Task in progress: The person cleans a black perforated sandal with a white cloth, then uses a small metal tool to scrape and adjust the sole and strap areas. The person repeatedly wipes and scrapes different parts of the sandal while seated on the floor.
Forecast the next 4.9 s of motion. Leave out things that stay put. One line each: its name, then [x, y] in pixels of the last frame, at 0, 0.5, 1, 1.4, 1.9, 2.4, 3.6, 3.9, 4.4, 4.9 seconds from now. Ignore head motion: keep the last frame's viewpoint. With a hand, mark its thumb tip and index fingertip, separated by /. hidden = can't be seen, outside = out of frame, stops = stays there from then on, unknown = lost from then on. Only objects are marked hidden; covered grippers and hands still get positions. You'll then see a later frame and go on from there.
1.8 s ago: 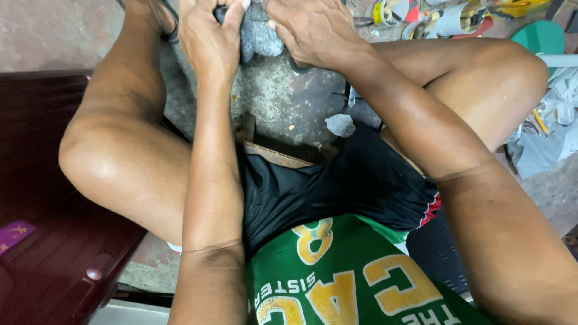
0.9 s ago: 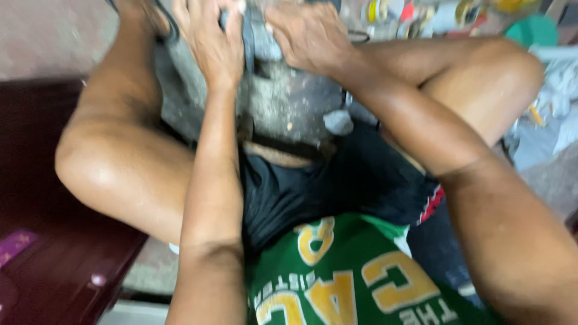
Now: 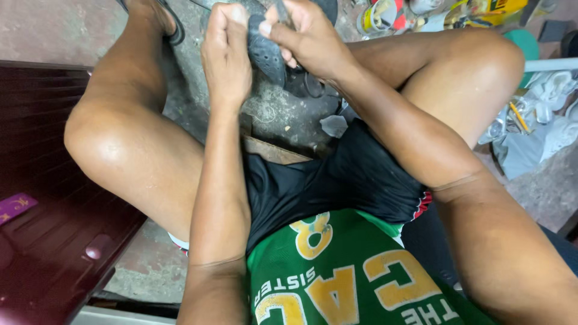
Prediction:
black perforated rubber sandal piece: [266, 50] [266, 47] [266, 66] [262, 64] [253, 74] [246, 69] [256, 37] [258, 29] [256, 30] [258, 36]
small metal knife: [284, 13] [271, 21] [277, 31] [277, 35] [273, 30] [276, 32] [280, 27] [279, 22] hidden hidden
left hand: [244, 20]/[246, 25] [261, 35]/[238, 20] [261, 35]/[243, 35] [261, 36]/[243, 36] [258, 41]/[246, 38] [256, 46]/[237, 36] unknown
right hand: [268, 35]/[268, 26] [281, 29]/[285, 21] [281, 36]/[283, 27] [282, 31]/[287, 21] [281, 36]/[285, 29] [285, 39]/[287, 32] [272, 30]/[275, 24] [273, 32]/[275, 14] [282, 30]/[290, 31] [279, 44]/[292, 42]

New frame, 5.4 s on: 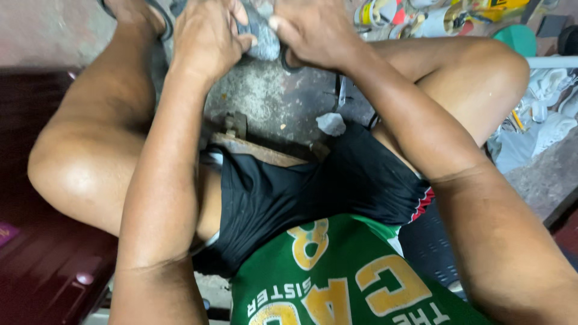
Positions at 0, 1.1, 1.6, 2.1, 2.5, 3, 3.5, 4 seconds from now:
black perforated rubber sandal piece: [247, 20] [231, 10] [222, 8] [229, 11] [232, 9] [231, 15] [212, 4] [224, 42]
small metal knife: hidden [274, 10] [274, 19] [271, 23] [272, 34] [269, 34] [298, 22] [320, 39]
left hand: [255, 42]/[237, 26] [215, 5]/[198, 10] [250, 21]/[214, 5] [254, 26]/[221, 1] [256, 25]/outside [253, 26]/[222, 2] [245, 24]/[225, 10] [257, 51]/[234, 31]
right hand: [274, 29]/[284, 25] [259, 29]/[268, 23] [275, 25]/[284, 22] [279, 33]/[285, 28] [278, 37]/[289, 32] [279, 40]/[285, 35] [288, 33]/[280, 35] [291, 58]/[289, 50]

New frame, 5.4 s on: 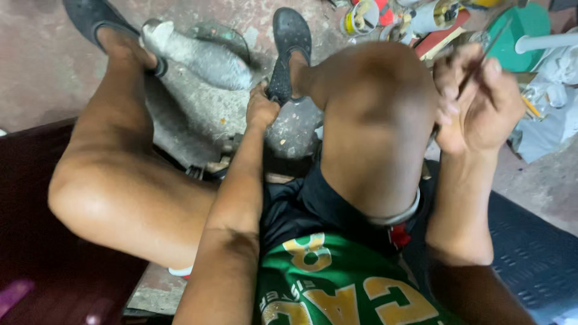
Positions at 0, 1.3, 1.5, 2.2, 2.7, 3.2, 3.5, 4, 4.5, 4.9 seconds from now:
black perforated rubber sandal piece: [278, 88] [288, 196] [285, 205] [297, 184] [296, 185] [297, 185] [298, 189] [302, 190] [302, 188] [295, 168]
small metal knife: [477, 65] [306, 153] [297, 160] [307, 127] [297, 124] [295, 121] [296, 122] [302, 125] [302, 129] [348, 126]
left hand: [281, 90]/[265, 75] [264, 153]/[279, 145] [262, 164]/[281, 152] [287, 147]/[289, 135] [287, 137]/[288, 135] [286, 135]/[286, 132] [292, 137]/[291, 132] [293, 138]/[292, 134] [293, 138]/[293, 135] [275, 120]/[274, 126]
right hand: [499, 65]/[462, 81] [314, 173]/[321, 151] [310, 176]/[313, 161] [321, 144]/[333, 140] [312, 144]/[321, 134] [309, 138]/[318, 129] [311, 135]/[318, 124] [311, 136]/[325, 129] [311, 140]/[326, 136] [321, 149]/[330, 135]

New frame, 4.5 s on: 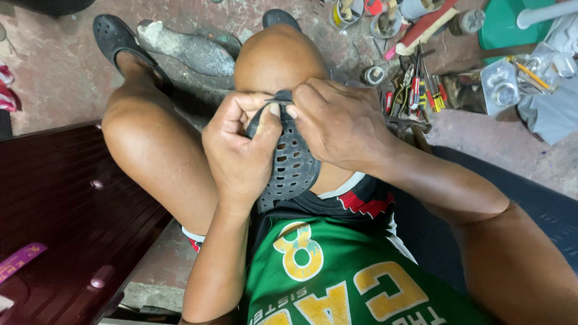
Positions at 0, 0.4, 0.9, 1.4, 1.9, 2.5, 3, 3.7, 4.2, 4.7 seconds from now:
black perforated rubber sandal piece: [289, 158] [278, 136] [243, 106] [190, 62] [197, 70] [168, 52] [166, 60] [168, 57] [169, 67] [176, 68]
small metal knife: [284, 102] [324, 94] [295, 81] [242, 38] [300, 77] hidden hidden hidden hidden hidden
black-handled scissors: hidden hidden hidden hidden hidden [326, 106] [326, 106] [345, 103] [340, 98] [335, 94]
small whitish-gray scrap: hidden hidden hidden hidden hidden [324, 136] [324, 136] [324, 136] [340, 128] [340, 121]
left hand: [275, 111]/[275, 108] [253, 91]/[254, 98] [192, 71]/[208, 98] [186, 78]/[187, 51] [202, 91]/[183, 50] [173, 81]/[170, 96] [171, 85]/[180, 89] [121, 95]/[149, 90] [125, 96]/[149, 86] [141, 87]/[155, 81]
right hand: [294, 112]/[307, 107] [300, 117]/[311, 105] [278, 113]/[285, 105] [222, 60]/[228, 59] [272, 44]/[259, 42] [362, 88]/[358, 76] [329, 106]/[336, 98] [328, 115]/[336, 111] [335, 100]/[341, 104] [344, 105]/[346, 106]

